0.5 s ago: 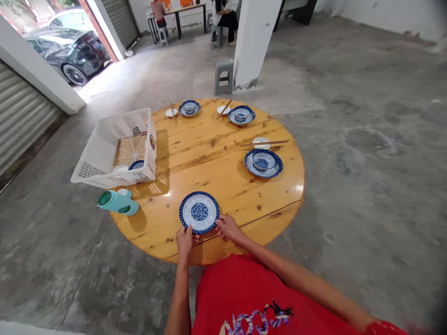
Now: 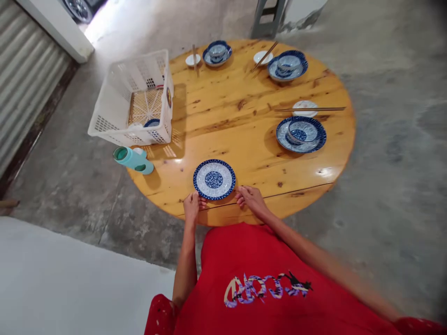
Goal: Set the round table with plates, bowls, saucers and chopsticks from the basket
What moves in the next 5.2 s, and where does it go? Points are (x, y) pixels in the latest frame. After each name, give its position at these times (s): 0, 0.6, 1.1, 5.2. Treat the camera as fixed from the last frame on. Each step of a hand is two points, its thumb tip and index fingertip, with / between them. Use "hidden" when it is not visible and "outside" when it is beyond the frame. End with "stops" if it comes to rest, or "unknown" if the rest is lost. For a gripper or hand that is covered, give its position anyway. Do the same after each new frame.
left hand: (197, 190)/(201, 198) (202, 191)/(204, 196) (204, 190)/(206, 196) outside

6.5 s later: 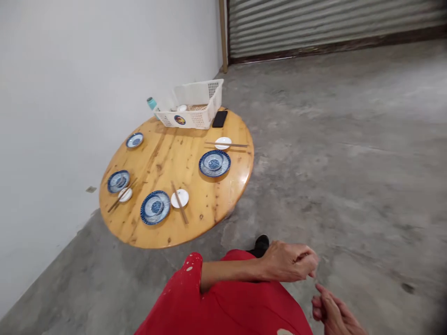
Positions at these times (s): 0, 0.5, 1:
left hand: (312, 262)/(320, 267) (327, 189)/(335, 193) (277, 129)/(283, 131)

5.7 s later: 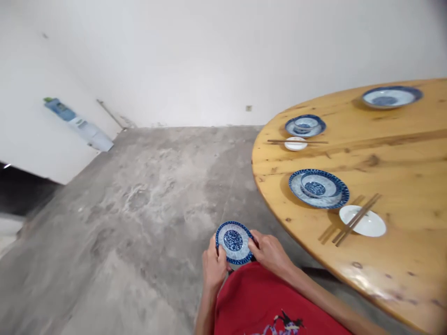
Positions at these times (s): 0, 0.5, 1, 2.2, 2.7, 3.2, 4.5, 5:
blue-and-white patterned bowl: (234, 242) (216, 167) (222, 133) (296, 74) (351, 68) (411, 75) (406, 83) (415, 70)
left hand: (224, 244)/(225, 240) (208, 167)/(209, 169) (216, 131)/(216, 136) (296, 68)/(295, 77) (357, 62)/(358, 70) (424, 69)/(412, 77) (422, 78)/(413, 87) (409, 55)/(405, 66)
right hand: (248, 234)/(247, 238) (226, 166)/(225, 171) (230, 135)/(228, 139) (299, 79)/(295, 82) (345, 72)/(336, 77) (390, 83)/(389, 82) (393, 84)/(385, 85) (341, 79)/(331, 87)

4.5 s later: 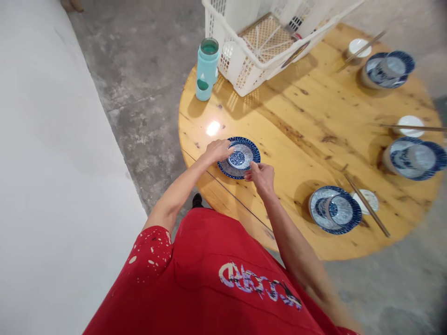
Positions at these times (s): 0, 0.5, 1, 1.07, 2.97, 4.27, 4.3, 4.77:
blue-and-white patterned bowl: (240, 155) (250, 154) stops
left hand: (232, 147)/(228, 150) (255, 164)/(257, 161) (339, 273)/(338, 267) (358, 291)/(356, 285) outside outside outside outside
right hand: (251, 163)/(248, 168) (268, 216)/(257, 221) (341, 289)/(318, 276) (358, 308)/(333, 290) outside outside outside outside

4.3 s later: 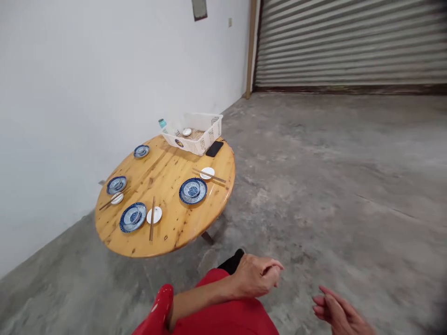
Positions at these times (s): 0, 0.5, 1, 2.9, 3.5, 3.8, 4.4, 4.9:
left hand: (275, 270)/(284, 271) (287, 197)/(293, 197) (264, 158)/(269, 158) (207, 138)/(206, 139) (197, 123)/(197, 125) (191, 126)/(191, 128) (190, 136)/(191, 139) (190, 137)/(190, 139)
right hand: (326, 292)/(318, 289) (296, 208)/(296, 215) (277, 158)/(278, 168) unknown

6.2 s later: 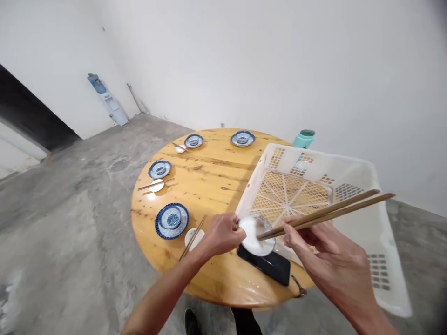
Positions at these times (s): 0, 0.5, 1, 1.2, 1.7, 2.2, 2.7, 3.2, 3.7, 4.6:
small white saucer: (256, 234) (124, 324) (94, 271) (90, 242) (101, 207) (100, 175) (120, 150) (139, 132) (169, 119) (211, 110)
pair of wooden chopsticks: (323, 215) (125, 298) (130, 247) (124, 228) (132, 199) (112, 173) (129, 157) (146, 137) (168, 124) (207, 113)
left hand: (237, 233)/(238, 235) (116, 331)/(116, 334) (90, 279)/(93, 280) (85, 251)/(88, 253) (97, 212)/(99, 215) (98, 178)/(101, 180) (116, 153)/(119, 154) (137, 134)/(138, 136) (167, 119)/(168, 122) (210, 108)/(210, 110)
right hand: (286, 229)/(283, 228) (113, 313)/(122, 319) (119, 247)/(130, 250) (117, 226)/(125, 233) (125, 197)/(130, 204) (107, 169)/(114, 178) (123, 156)/(128, 162) (143, 134)/(145, 139) (168, 121)/(167, 126) (207, 111)/(206, 115)

